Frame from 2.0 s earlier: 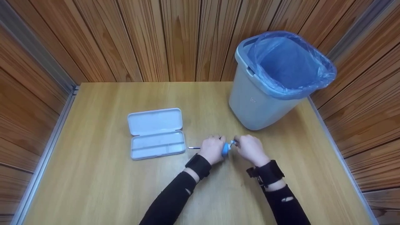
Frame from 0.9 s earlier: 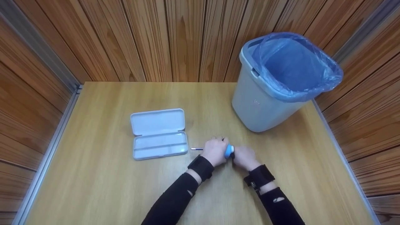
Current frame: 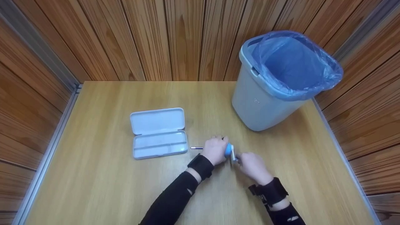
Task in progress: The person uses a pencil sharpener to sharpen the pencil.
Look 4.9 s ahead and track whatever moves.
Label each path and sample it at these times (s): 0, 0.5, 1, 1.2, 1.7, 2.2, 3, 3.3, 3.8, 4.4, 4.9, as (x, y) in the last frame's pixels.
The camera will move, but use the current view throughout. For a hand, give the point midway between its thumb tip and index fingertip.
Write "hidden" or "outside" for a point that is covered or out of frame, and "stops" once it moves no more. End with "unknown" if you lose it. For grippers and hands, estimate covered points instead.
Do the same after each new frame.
crank handle of blue pencil sharpener: (234, 157) (237, 147) (235, 139) (234, 138) (233, 147) (233, 157) (236, 149) (236, 143) (233, 137) (233, 152) (232, 158)
right hand: (241, 162) (242, 149) (239, 139) (239, 139) (236, 148) (238, 161) (243, 153) (242, 144) (239, 139) (236, 153) (240, 163)

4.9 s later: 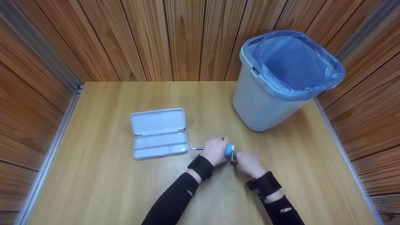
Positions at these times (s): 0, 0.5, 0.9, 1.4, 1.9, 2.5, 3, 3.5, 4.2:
crank handle of blue pencil sharpener: (233, 159) (237, 154) (238, 148) (236, 142) (232, 139) (233, 153) (234, 159) (237, 153) (235, 139)
right hand: (241, 164) (243, 158) (244, 151) (242, 144) (238, 142) (236, 155) (241, 164) (244, 157) (240, 140)

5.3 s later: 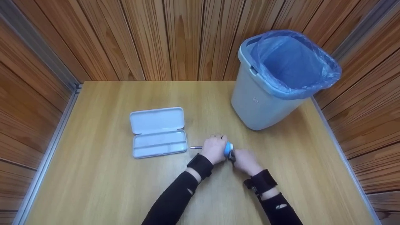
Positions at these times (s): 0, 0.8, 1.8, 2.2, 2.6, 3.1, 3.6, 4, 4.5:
crank handle of blue pencil sharpener: (233, 156) (235, 154) (233, 137) (231, 138) (232, 148) (232, 157) (235, 155) (236, 147) (235, 139)
right hand: (238, 160) (241, 158) (237, 137) (236, 139) (236, 151) (240, 162) (241, 160) (242, 150) (241, 141)

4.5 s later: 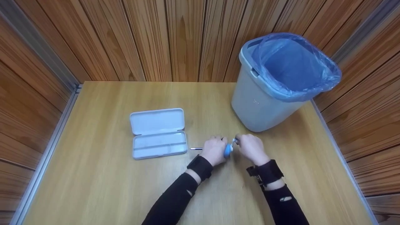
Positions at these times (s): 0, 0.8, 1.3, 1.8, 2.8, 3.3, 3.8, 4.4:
crank handle of blue pencil sharpener: (235, 141) (232, 145) (232, 156) (232, 159) (235, 141) (233, 138) (232, 144) (232, 154)
right hand: (241, 143) (236, 147) (237, 161) (240, 165) (239, 142) (236, 138) (236, 147) (236, 157)

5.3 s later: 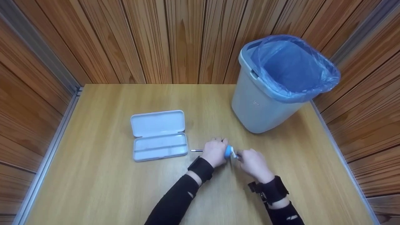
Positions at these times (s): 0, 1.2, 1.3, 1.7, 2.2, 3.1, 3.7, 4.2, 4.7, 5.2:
crank handle of blue pencil sharpener: (236, 156) (233, 140) (232, 140) (232, 146) (232, 157) (236, 155) (237, 149) (235, 142) (233, 140) (232, 150)
right hand: (242, 159) (236, 140) (236, 140) (234, 146) (236, 160) (241, 158) (241, 150) (239, 144) (237, 140) (236, 153)

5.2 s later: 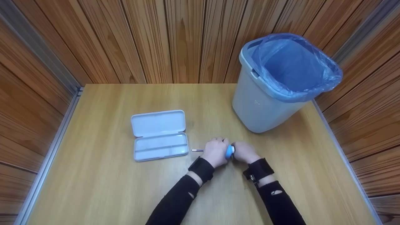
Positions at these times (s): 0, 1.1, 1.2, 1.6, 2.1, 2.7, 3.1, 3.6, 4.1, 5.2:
crank handle of blue pencil sharpener: (233, 149) (234, 160) (234, 160) (236, 156) (238, 146) (235, 139) (233, 142) (234, 155) (235, 161) (237, 147)
right hand: (237, 152) (243, 168) (242, 167) (243, 160) (242, 146) (239, 139) (238, 143) (239, 158) (240, 164) (242, 147)

